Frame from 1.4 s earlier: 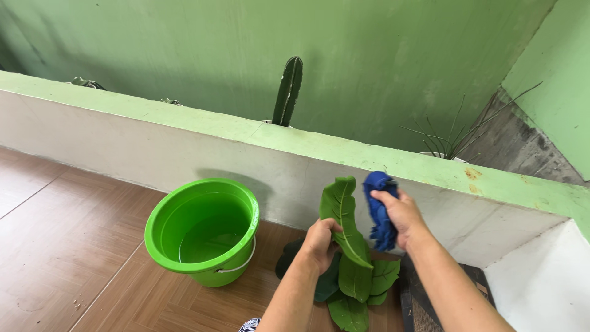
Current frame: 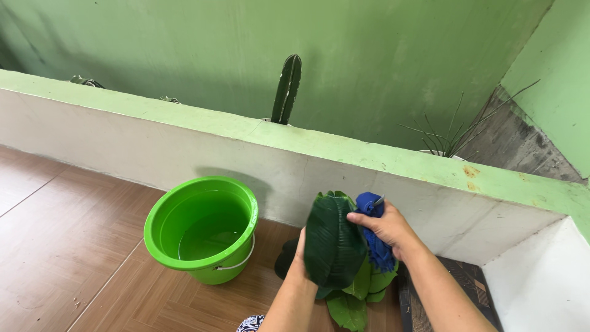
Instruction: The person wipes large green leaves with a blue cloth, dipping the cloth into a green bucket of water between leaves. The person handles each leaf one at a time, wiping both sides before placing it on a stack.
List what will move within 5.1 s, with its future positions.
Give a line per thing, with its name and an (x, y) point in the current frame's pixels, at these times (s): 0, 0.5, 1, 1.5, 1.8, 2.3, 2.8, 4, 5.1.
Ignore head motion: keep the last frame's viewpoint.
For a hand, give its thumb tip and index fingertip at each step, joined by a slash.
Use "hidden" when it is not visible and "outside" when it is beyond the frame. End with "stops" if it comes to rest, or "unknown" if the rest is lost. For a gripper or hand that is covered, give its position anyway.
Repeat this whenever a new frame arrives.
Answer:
blue cloth: (374, 231) (347, 222) (326, 222) (350, 188) (369, 182) (324, 220) (319, 227) (360, 186) (339, 220)
large glossy green leaf: (333, 240) (328, 233) (341, 219) (344, 243) (357, 250) (329, 212) (324, 207) (347, 234) (327, 212)
left hand: (321, 205)/(337, 202) (321, 201)/(338, 204) (328, 199)/(344, 202) (335, 200)/(361, 204) (337, 206)/(367, 205) (301, 187)/(327, 185) (309, 189)/(329, 191) (325, 203)/(354, 201) (306, 182)/(333, 182)
right hand: (352, 215)/(363, 204) (336, 216)/(339, 200) (334, 222)/(332, 210) (358, 197)/(361, 186) (373, 190)/(378, 177) (328, 221)/(332, 211) (324, 227)/(328, 218) (372, 191)/(371, 179) (345, 221)/(335, 212)

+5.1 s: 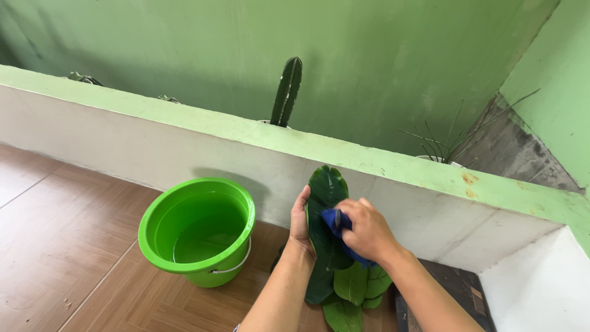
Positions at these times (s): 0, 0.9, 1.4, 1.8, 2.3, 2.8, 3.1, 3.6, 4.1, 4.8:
blue cloth: (339, 227) (362, 197) (329, 234) (368, 228) (343, 216) (332, 222) (318, 242) (333, 277) (337, 213) (377, 205)
large glossy green leaf: (327, 218) (343, 219) (333, 218) (329, 219) (340, 229) (334, 208) (329, 207) (311, 213) (356, 198) (360, 246)
left hand: (307, 187)/(335, 187) (321, 181)/(347, 185) (307, 189)/(333, 189) (300, 184)/(326, 186) (302, 188)/(343, 181) (298, 180)/(343, 179) (297, 184)/(318, 184) (286, 191)/(310, 184) (306, 174)/(343, 176) (343, 218)/(364, 221)
right hand: (345, 228)/(336, 218) (369, 196)/(351, 179) (343, 241)/(330, 226) (353, 219)/(350, 199) (349, 190)/(359, 155) (317, 207)/(320, 182) (316, 231)/(304, 213) (337, 264)/(312, 262) (324, 206)/(318, 178) (379, 181)/(380, 165)

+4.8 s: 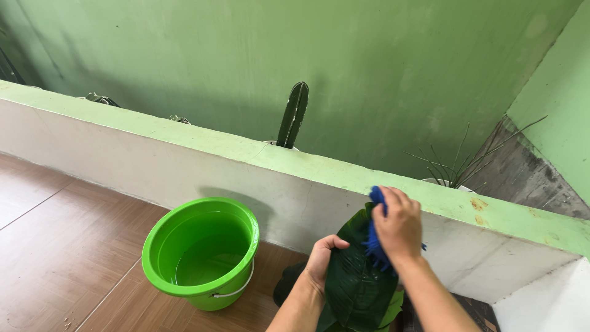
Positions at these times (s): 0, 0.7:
blue cloth: (378, 229) (373, 197)
large glossy green leaf: (360, 271) (318, 203)
left hand: (343, 242)/(364, 245) (300, 191)/(319, 190)
right hand: (380, 204)/(381, 188) (373, 172)/(381, 164)

